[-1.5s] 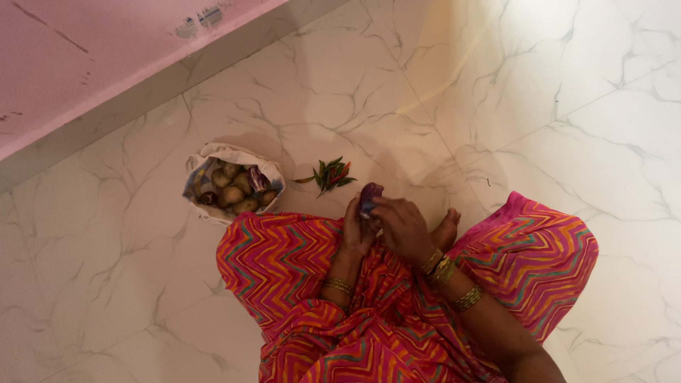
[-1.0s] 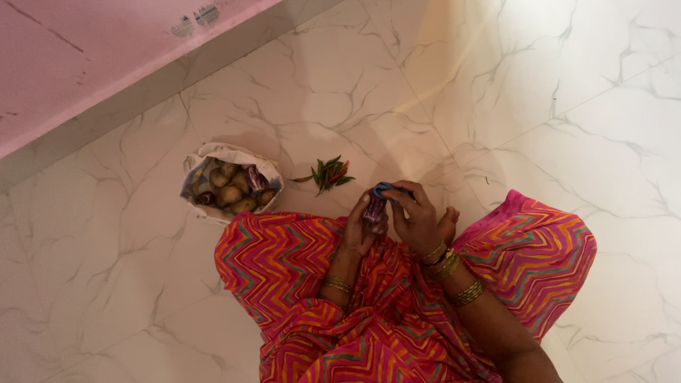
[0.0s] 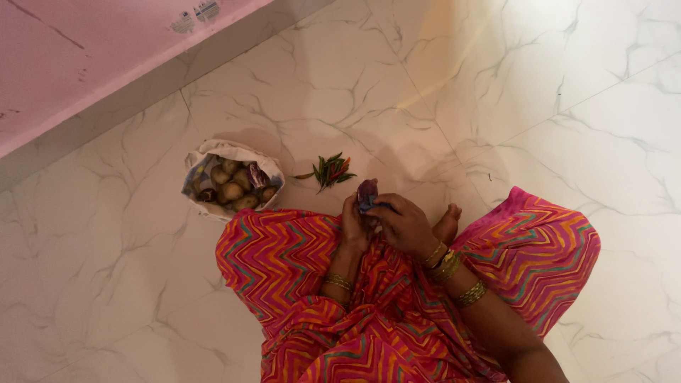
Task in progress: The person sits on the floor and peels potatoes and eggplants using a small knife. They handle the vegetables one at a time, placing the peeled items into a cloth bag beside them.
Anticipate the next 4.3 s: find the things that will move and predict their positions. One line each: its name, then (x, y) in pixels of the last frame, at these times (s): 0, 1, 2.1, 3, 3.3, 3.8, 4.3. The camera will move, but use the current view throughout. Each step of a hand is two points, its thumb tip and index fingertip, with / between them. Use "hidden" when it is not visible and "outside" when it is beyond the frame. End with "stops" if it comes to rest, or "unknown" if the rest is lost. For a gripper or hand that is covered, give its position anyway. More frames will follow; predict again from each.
small purple striped eggplant: (367, 195) (371, 193) (379, 199) (391, 202) (379, 197) (391, 208) (376, 195)
small blue scrubbing cloth: (366, 205) (368, 205) (387, 191) (392, 192) (380, 201) (390, 193) (373, 208)
left hand: (353, 194)/(374, 182) (358, 189)/(371, 184) (366, 191)/(382, 190) (370, 189)/(395, 191) (363, 189)/(382, 191) (377, 194)/(393, 193) (358, 190)/(380, 203)
right hand: (383, 220)/(371, 211) (384, 217)/(375, 210) (397, 200)/(389, 190) (402, 198)/(395, 185) (391, 215)/(383, 200) (402, 200)/(395, 187) (383, 227)/(373, 214)

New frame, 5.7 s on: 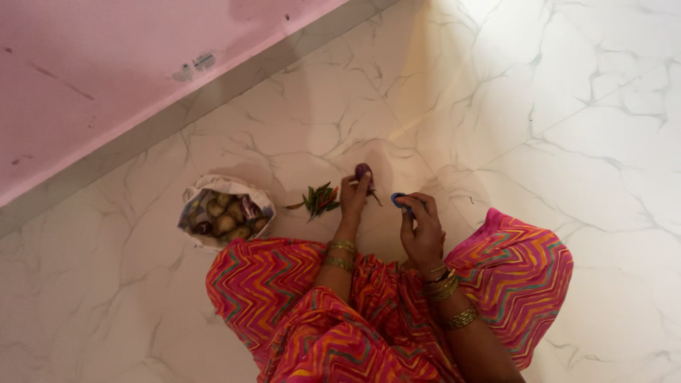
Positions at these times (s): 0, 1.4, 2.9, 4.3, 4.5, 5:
small purple striped eggplant: (364, 176) (347, 153) stops
small blue scrubbing cloth: (399, 199) (381, 207) (367, 200) (362, 205) (359, 211) (362, 212)
left hand: (369, 172)/(357, 176) (233, 228)/(232, 220) (376, 225)/(367, 200) (369, 219)/(356, 195) (373, 224)/(363, 199) (370, 221)/(358, 197)
right hand: (404, 207)/(399, 198) (386, 213)/(382, 204) (380, 208)/(371, 195) (374, 216)/(364, 204) (375, 222)/(361, 210) (375, 224)/(362, 212)

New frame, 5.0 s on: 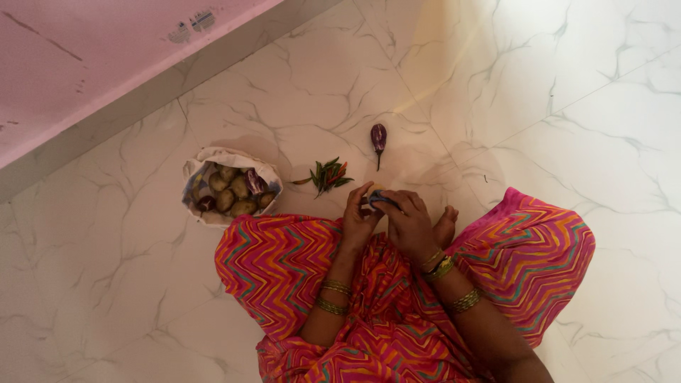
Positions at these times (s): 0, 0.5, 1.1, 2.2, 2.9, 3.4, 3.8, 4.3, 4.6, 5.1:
small blue scrubbing cloth: (380, 199) (391, 190) (385, 193) (388, 189) (385, 189) (388, 190) (381, 194) (390, 188) (380, 195) (385, 191)
small brown potato: (375, 193) (377, 194) (377, 207) (376, 197) (372, 197) (382, 204) (371, 194) (378, 196) (371, 191) (374, 197)
left hand: (384, 208)/(373, 182) (379, 203)/(373, 181) (374, 201)/(378, 183) (365, 193)/(381, 187) (358, 191)/(380, 187) (370, 195)/(385, 183) (358, 193)/(372, 179) (366, 195)/(377, 181) (365, 193)/(371, 177) (371, 197)/(376, 182)
right hand: (393, 212)/(381, 199) (395, 199)/(392, 186) (393, 200)/(387, 189) (396, 196)/(390, 184) (393, 198)/(387, 185) (395, 207)/(390, 190) (393, 208)/(384, 192) (400, 201)/(393, 187) (391, 210)/(382, 195) (394, 200)/(391, 185)

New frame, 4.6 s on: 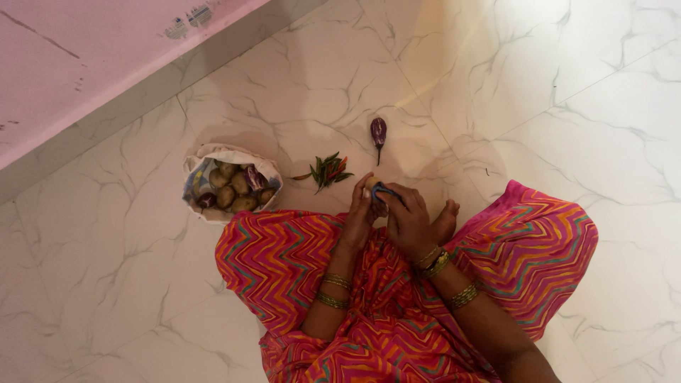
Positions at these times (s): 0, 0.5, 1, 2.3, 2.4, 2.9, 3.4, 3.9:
small brown potato: (372, 187) (375, 193) (380, 198) (377, 197) (379, 200) (381, 195) (374, 190) (372, 190)
left hand: (366, 189)/(372, 173) (372, 193)/(377, 178) (383, 204)/(380, 184) (380, 205)/(378, 186) (380, 208)/(379, 187) (383, 207)/(382, 186) (378, 206)/(373, 181) (377, 206)/(370, 177)

